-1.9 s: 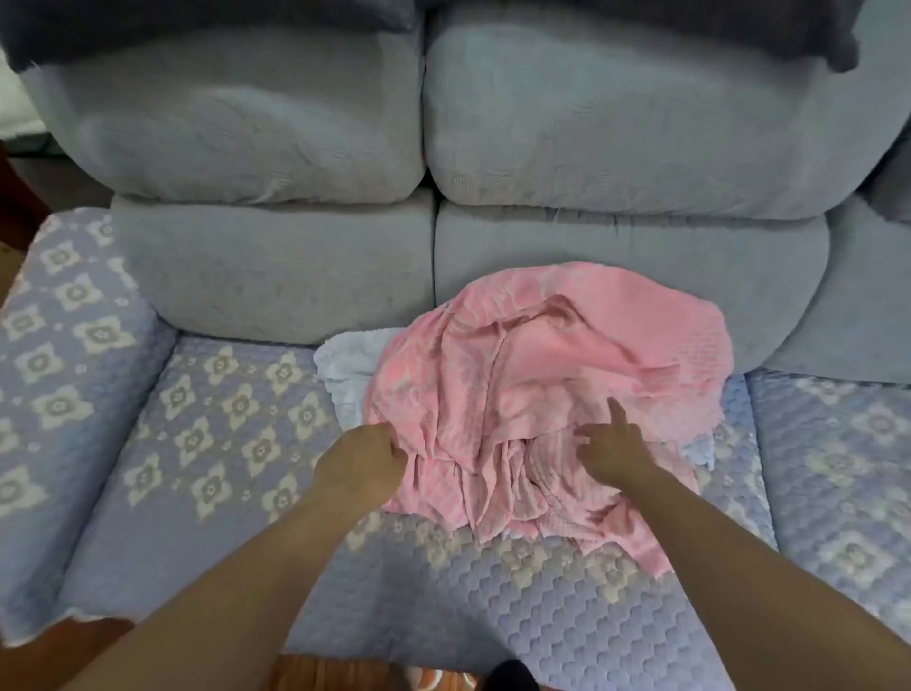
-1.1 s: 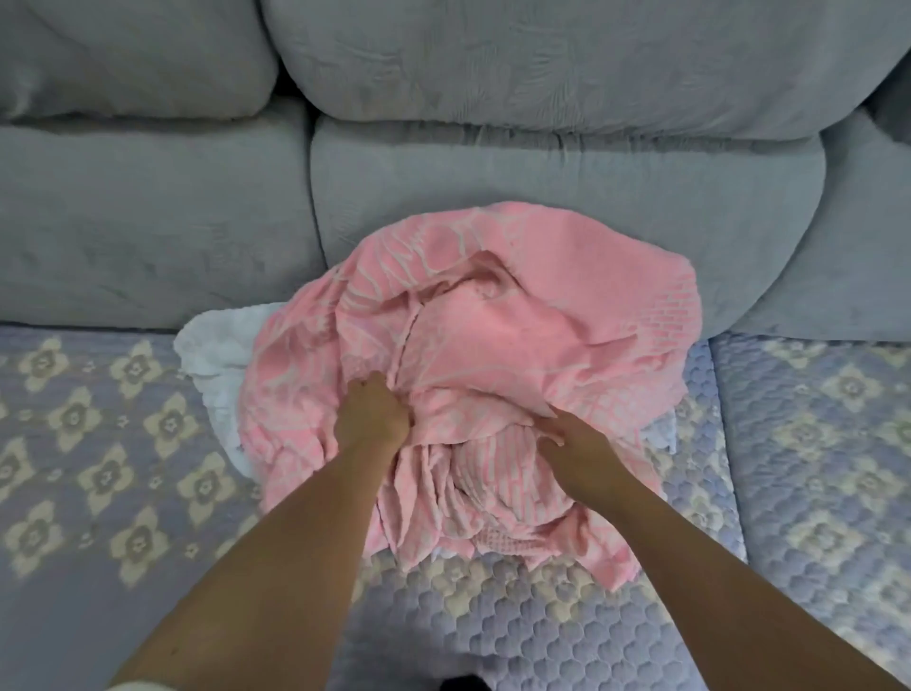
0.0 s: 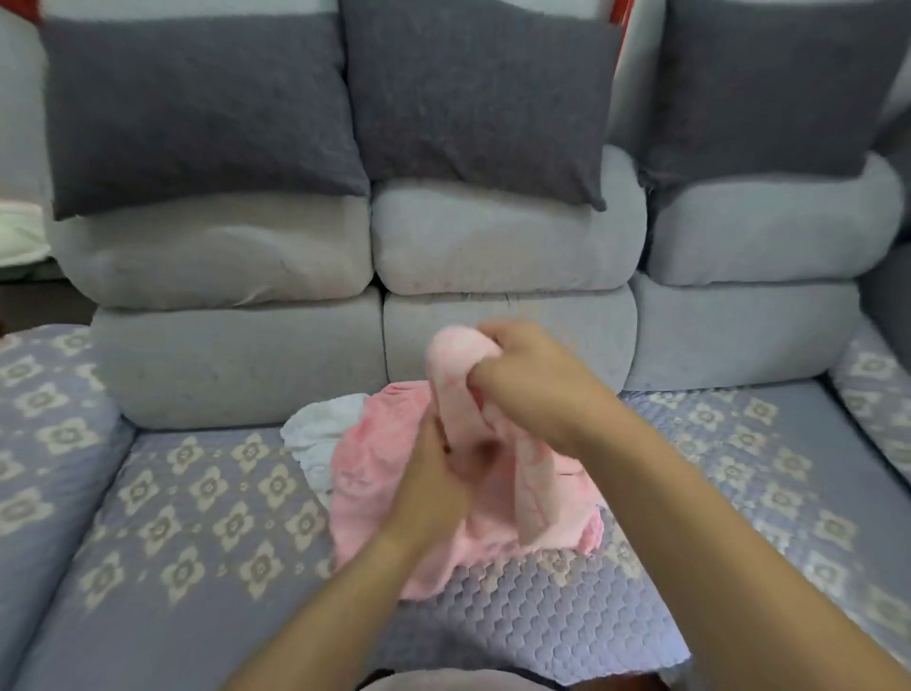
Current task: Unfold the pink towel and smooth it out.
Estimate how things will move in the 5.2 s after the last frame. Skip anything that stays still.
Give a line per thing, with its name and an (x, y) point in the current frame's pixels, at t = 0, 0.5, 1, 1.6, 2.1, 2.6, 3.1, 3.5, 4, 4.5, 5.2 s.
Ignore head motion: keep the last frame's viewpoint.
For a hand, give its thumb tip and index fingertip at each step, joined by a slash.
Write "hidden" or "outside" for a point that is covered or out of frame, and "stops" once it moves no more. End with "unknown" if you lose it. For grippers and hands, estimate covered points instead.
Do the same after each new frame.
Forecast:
pink patterned towel: (463, 477) (341, 541) (303, 577) (493, 533) (580, 526) outside outside (548, 401) (352, 457) (352, 463) (372, 515)
left hand: (492, 436)/(492, 416) (150, 686)/(227, 555) (64, 564)/(67, 575) (284, 558)/(292, 549) (469, 581)/(462, 554) unknown
right hand: (461, 354)/(462, 374) (543, 316)/(528, 304) (464, 590)/(477, 574) (679, 440)/(655, 430) (789, 523)/(791, 527) unknown

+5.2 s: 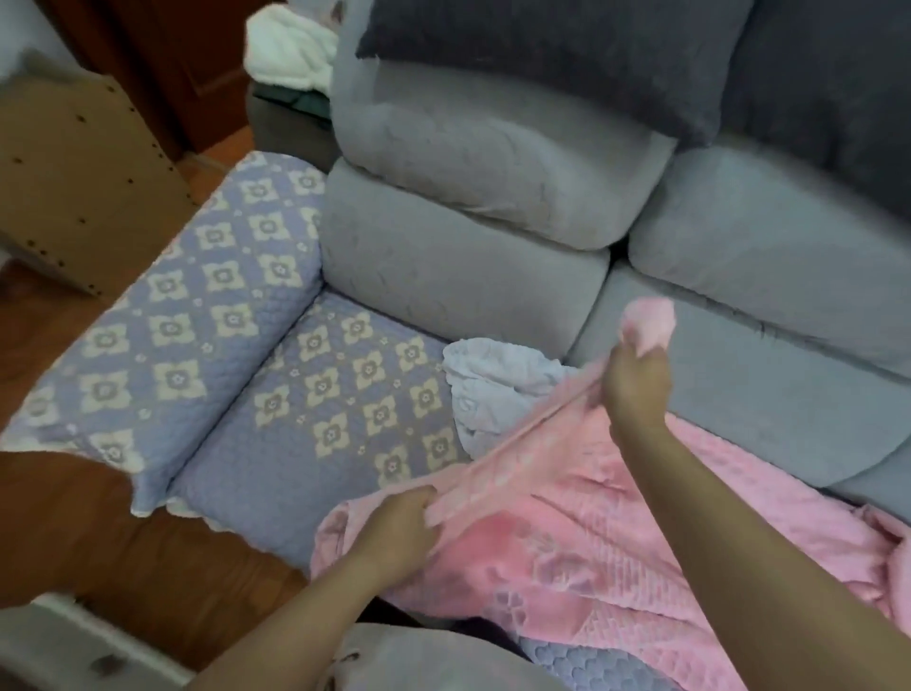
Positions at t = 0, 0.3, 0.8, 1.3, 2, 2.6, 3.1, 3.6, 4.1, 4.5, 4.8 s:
pink patterned towel: (598, 541) (432, 395) (310, 311) (449, 420) (458, 471) (426, 484) (426, 496) (426, 508) (403, 519) (425, 496) (424, 492)
left hand: (438, 518)/(442, 509) (235, 408)/(235, 423) (206, 308)/(201, 309) (291, 532)/(285, 538) (174, 504)/(193, 488) (171, 581)/(192, 563) unknown
right hand: (623, 342)/(621, 351) (434, 196)/(422, 204) (273, 128)/(283, 113) (399, 472)/(391, 442) (451, 558)/(428, 565) (383, 625)/(398, 619) unknown

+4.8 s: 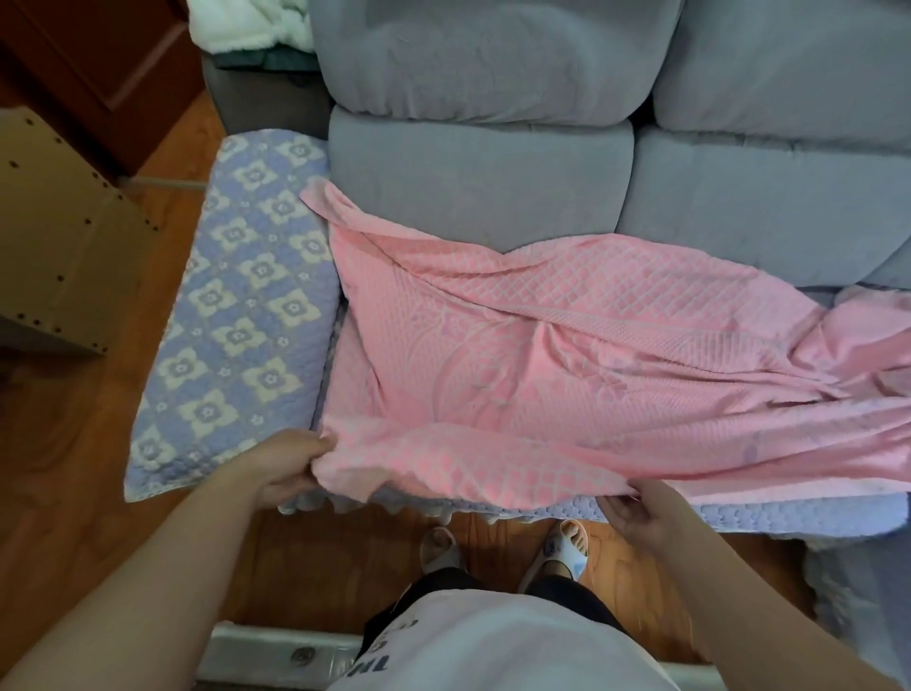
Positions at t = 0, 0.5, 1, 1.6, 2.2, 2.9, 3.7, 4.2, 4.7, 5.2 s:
pink patterned towel: (591, 370) (602, 190) (568, 357) (592, 368) (534, 364) (534, 364) (791, 378) outside outside outside
left hand: (328, 434)/(336, 450) outside (267, 388)/(270, 402) (273, 420)/(271, 400) (549, 503)/(566, 509) (886, 413)/(884, 415) outside outside outside outside
right hand: (623, 487)/(614, 480) outside (588, 460)/(582, 458) (579, 443)/(573, 446) (831, 522)/(814, 526) outside outside outside outside outside

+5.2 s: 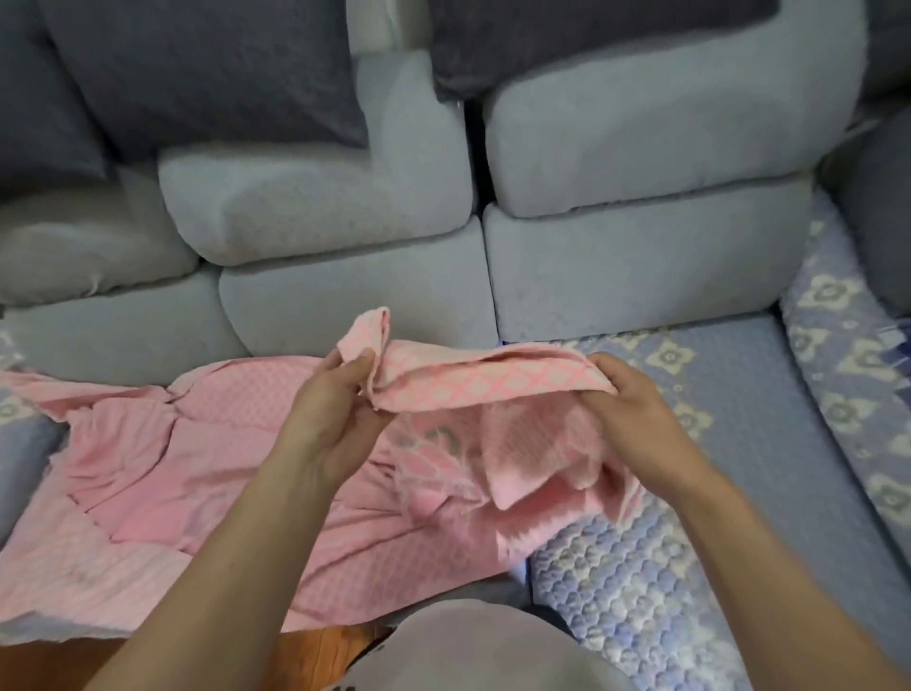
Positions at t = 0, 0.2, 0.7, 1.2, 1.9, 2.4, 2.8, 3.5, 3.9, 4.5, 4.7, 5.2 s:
pink patterned towel: (342, 492) (344, 490) (437, 468) (380, 489) (473, 505) (502, 485) (559, 454) (631, 512) (540, 491) (603, 511) (586, 500) (536, 475)
left hand: (381, 363)/(385, 333) (429, 343)/(441, 326) (451, 316)/(450, 297) (662, 545)/(649, 542) (604, 449)/(658, 446) (653, 357)/(617, 344) (554, 197)/(539, 184) (713, 445)/(738, 394) (498, 558)/(496, 546) outside (716, 655)/(731, 644) (547, 597)/(555, 578)
right hand: (570, 383)/(560, 378) (564, 411)/(531, 422) (859, 504)/(837, 523) (781, 439)/(775, 462) (645, 413)/(651, 429) (729, 492)/(720, 491) (793, 557)/(765, 559) (867, 620)/(883, 647) outside outside outside outside

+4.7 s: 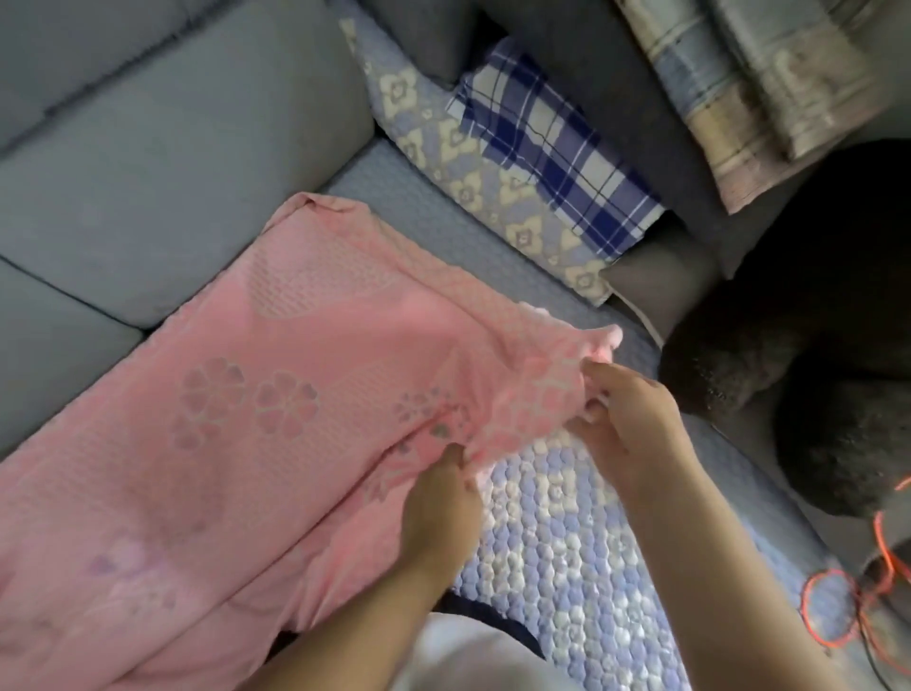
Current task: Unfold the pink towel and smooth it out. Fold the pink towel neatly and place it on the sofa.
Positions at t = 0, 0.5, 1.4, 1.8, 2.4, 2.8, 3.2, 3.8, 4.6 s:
pink patterned towel: (270, 456) (205, 476) outside outside outside outside outside hidden hidden
left hand: (462, 467)/(469, 445) (323, 556)/(319, 534) outside outside outside outside outside unknown
right hand: (581, 372)/(576, 367) (643, 338)/(656, 318) outside outside outside outside outside unknown

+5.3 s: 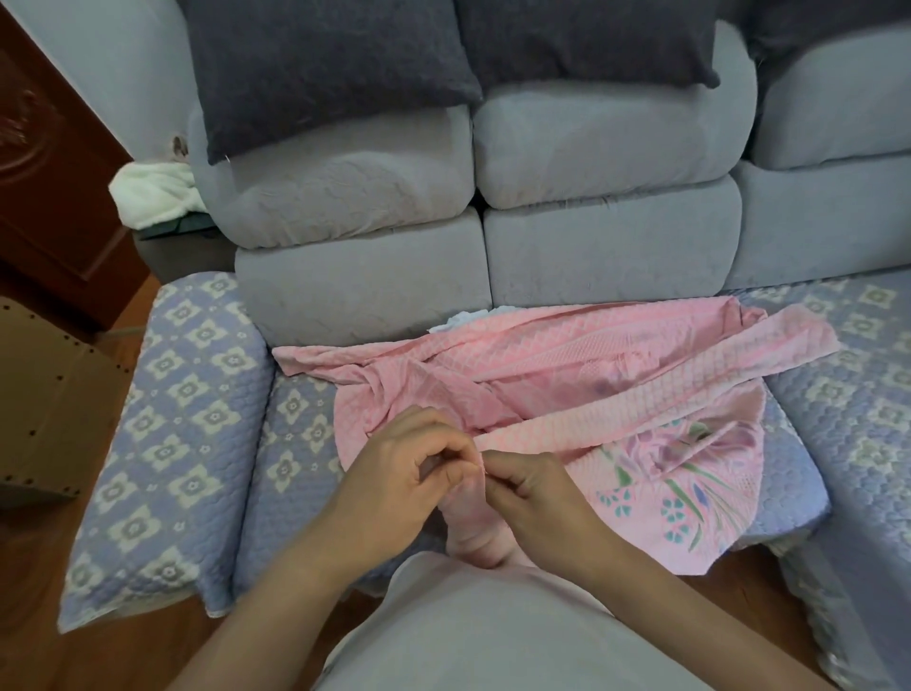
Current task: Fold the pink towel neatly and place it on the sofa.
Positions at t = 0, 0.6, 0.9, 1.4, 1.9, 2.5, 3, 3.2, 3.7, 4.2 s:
pink patterned towel: (569, 413) (570, 413) (588, 410) (548, 402) (553, 392) (543, 396) (556, 402) (550, 399) (563, 407) (554, 395)
left hand: (477, 461)/(481, 462) (464, 460)/(472, 465) (478, 466)/(469, 457) (475, 459)/(466, 440) (517, 386)/(513, 383) (523, 304)/(547, 290) (536, 299)/(568, 307) (541, 255)/(571, 258) (610, 264)/(653, 269) (605, 186)/(642, 189)
right hand: (479, 475)/(461, 498) (465, 494)/(483, 522) (484, 448)/(490, 450) (620, 525)/(611, 503) (542, 506)/(571, 472) (565, 437)/(582, 436) (617, 448)/(617, 431) (679, 492)/(690, 465) (637, 518)/(633, 482) (579, 497)/(583, 481)

